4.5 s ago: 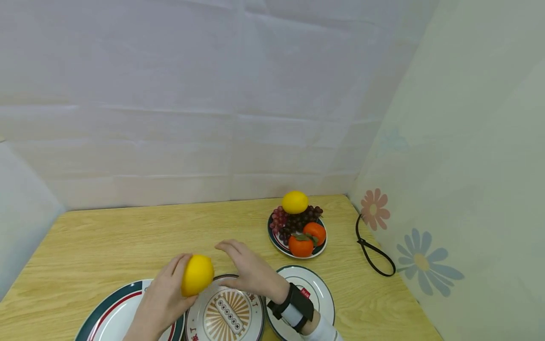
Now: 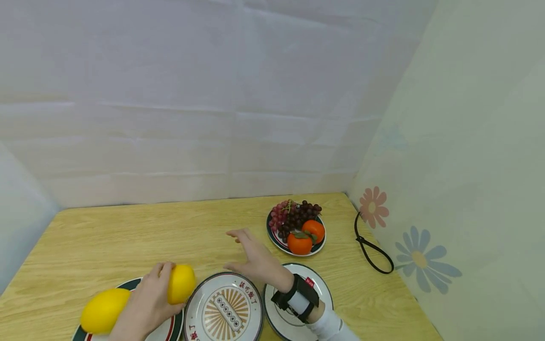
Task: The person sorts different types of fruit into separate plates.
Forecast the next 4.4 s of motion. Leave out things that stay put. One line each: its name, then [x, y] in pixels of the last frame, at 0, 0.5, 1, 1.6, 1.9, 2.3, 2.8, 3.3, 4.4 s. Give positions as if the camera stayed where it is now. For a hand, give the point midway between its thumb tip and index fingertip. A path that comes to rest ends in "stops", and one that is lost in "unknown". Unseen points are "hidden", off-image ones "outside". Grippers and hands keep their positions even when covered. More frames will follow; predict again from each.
yellow lemon: [179, 284] [159, 314] [157, 321] [158, 331] stops
orange persimmon: [300, 242] [300, 242] [300, 242] [298, 242] [298, 242] [297, 242] [238, 267] [221, 295] [225, 291]
left hand: [185, 289] [162, 320] [172, 303] [192, 256] [195, 254] [195, 255] [195, 254] [195, 255] [191, 256]
right hand: [229, 250] [247, 241] [257, 237] [298, 240] [299, 244] [299, 244] [242, 271] [225, 306] [317, 229]

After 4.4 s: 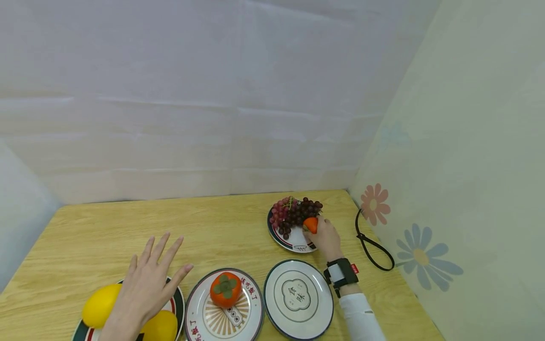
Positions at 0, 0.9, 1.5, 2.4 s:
orange persimmon: [313, 226] [244, 321] [240, 320] [239, 320]
right hand: [317, 226] [248, 317] [247, 309] [318, 208]

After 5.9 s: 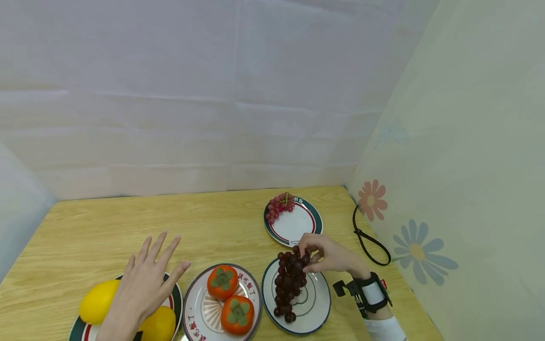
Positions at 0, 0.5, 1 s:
right hand: [308, 266] [304, 255] [307, 223]

